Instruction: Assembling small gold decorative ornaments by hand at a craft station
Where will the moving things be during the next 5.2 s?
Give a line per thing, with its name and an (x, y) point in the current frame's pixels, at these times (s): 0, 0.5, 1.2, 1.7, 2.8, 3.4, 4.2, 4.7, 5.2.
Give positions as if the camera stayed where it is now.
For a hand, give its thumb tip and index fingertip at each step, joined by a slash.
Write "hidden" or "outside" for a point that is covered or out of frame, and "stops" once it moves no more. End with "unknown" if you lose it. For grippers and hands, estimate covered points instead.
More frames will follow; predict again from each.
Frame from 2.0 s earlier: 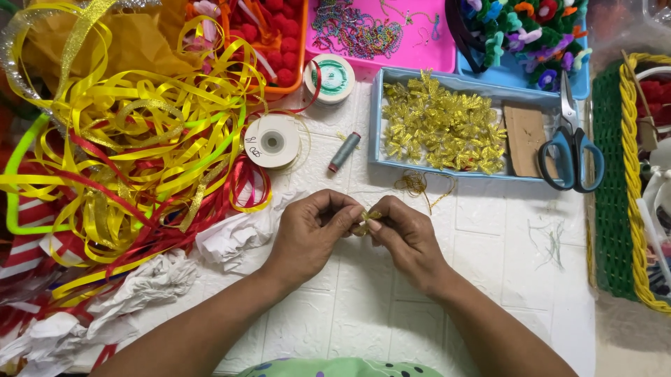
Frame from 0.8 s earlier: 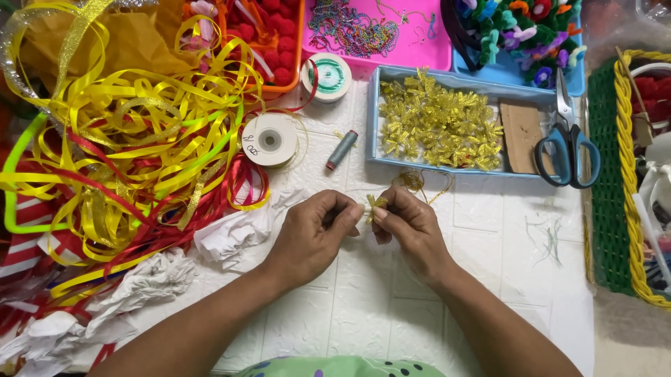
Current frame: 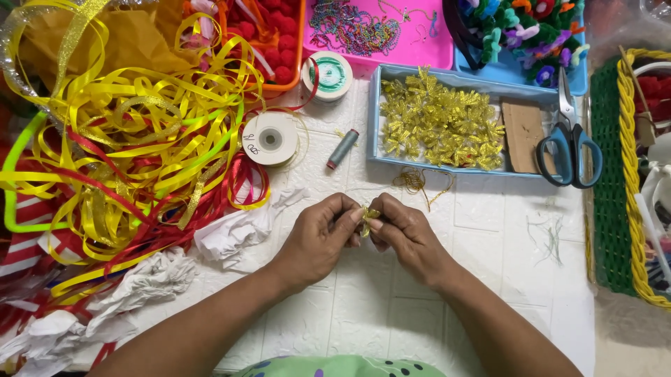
left hand: (360, 211)/(366, 223) (362, 215)/(363, 220) (360, 215)/(364, 218) (361, 213)/(366, 208) (367, 221)/(367, 216) (367, 219)/(367, 215) (365, 214)/(362, 214) (359, 211)/(357, 210) (355, 206)/(360, 196)
right hand: (373, 220)/(366, 230) (379, 211)/(369, 217) (383, 207)/(369, 213) (375, 215)/(371, 219) (382, 209)/(370, 214) (377, 213)/(372, 219) (373, 222)/(367, 228) (377, 213)/(365, 218) (371, 219)/(368, 228)

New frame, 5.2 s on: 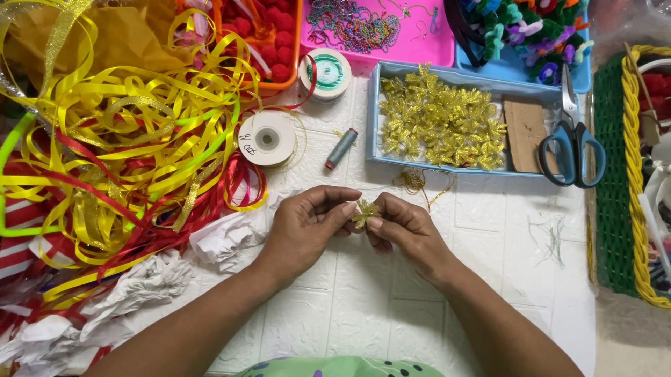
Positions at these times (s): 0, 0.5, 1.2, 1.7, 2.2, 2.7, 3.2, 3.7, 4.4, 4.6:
left hand: (355, 207)/(360, 196) (347, 203)/(357, 193) (350, 210)/(359, 192) (360, 218)/(358, 194) (355, 209)/(358, 207) (360, 225)/(356, 228) (358, 235)/(357, 232) (365, 235)/(366, 211) (364, 216)/(362, 211) (366, 216)/(364, 208)
right hand: (371, 220)/(368, 229) (372, 219)/(366, 227) (376, 213)/(367, 221) (378, 213)/(366, 223) (375, 215)/(368, 228) (376, 223)/(371, 238) (390, 220)/(365, 204) (381, 218)/(376, 220) (371, 221)/(368, 221) (373, 219)/(370, 224)

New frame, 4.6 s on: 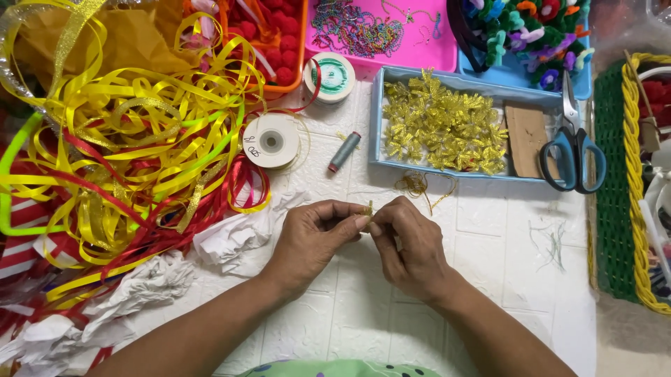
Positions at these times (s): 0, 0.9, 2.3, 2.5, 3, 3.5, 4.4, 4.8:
small gold ribbon flower ornament: (368, 213) (374, 220) (374, 228) (373, 223) (366, 209) (380, 201) (390, 196) (391, 195)
left hand: (369, 219)/(367, 211) (372, 225)/(368, 224) (376, 226)/(380, 229) (373, 224)/(377, 224) (367, 213)/(370, 210) (378, 203)/(378, 200) (387, 195)/(390, 192) (387, 182)/(390, 176)
right hand: (376, 221)/(373, 227) (385, 220)/(379, 233) (388, 222)/(381, 234) (387, 221)/(379, 228) (425, 203)/(415, 188) (394, 202)/(392, 203) (402, 187)/(399, 192) (407, 180)/(396, 187)

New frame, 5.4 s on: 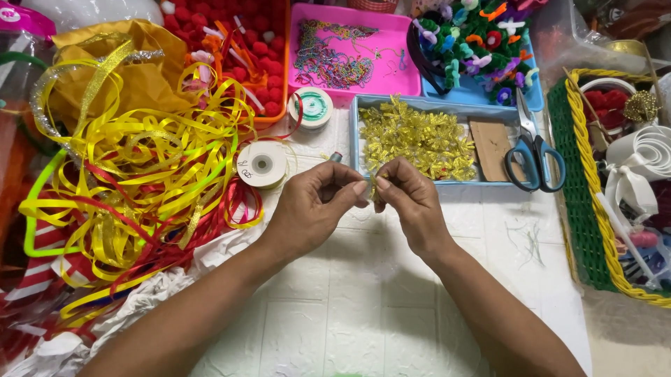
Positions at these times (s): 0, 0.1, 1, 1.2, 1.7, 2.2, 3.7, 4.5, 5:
small gold ribbon flower ornament: (372, 186) (371, 187) (370, 187) (373, 183) (366, 198) (361, 195) (375, 201) (355, 203) (358, 192)
left hand: (363, 186)/(365, 183) (364, 186)/(363, 190) (358, 189)/(362, 189) (358, 187)/(361, 186) (353, 192)/(356, 197) (351, 185)/(352, 192) (366, 204)/(364, 201) (359, 194)/(358, 195) (362, 180)/(363, 187)
right hand: (382, 178)/(377, 187) (380, 180)/(375, 188) (378, 180)/(373, 188) (373, 185)/(367, 186) (361, 201)/(363, 204) (365, 200)/(370, 207) (376, 186)/(370, 192) (362, 200)/(365, 208) (367, 192)/(365, 201)

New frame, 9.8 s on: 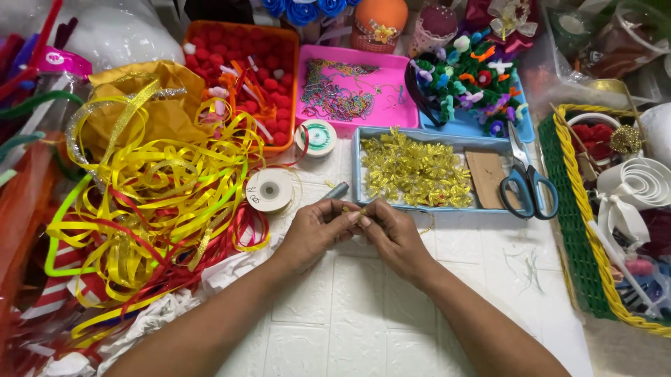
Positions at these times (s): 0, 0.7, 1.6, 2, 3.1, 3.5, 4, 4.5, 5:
small gold ribbon flower ornament: (361, 214) (358, 211) (362, 223) (364, 206) (370, 189) (377, 184) (377, 187) (370, 187) (374, 180)
left hand: (363, 214)/(362, 208) (360, 213)/(359, 210) (364, 230)/(363, 225) (365, 210)/(362, 209) (369, 197)/(369, 195) (367, 185)/(371, 182) (367, 194)/(369, 191) (366, 180)/(365, 179) (378, 189)/(367, 180)
right hand: (364, 218)/(360, 225) (366, 216)/(362, 222) (372, 211)/(367, 222) (361, 201)/(365, 201) (377, 178)/(370, 183) (388, 171)/(382, 177) (383, 175)/(379, 180) (372, 181)/(371, 186) (376, 174)/(375, 180)

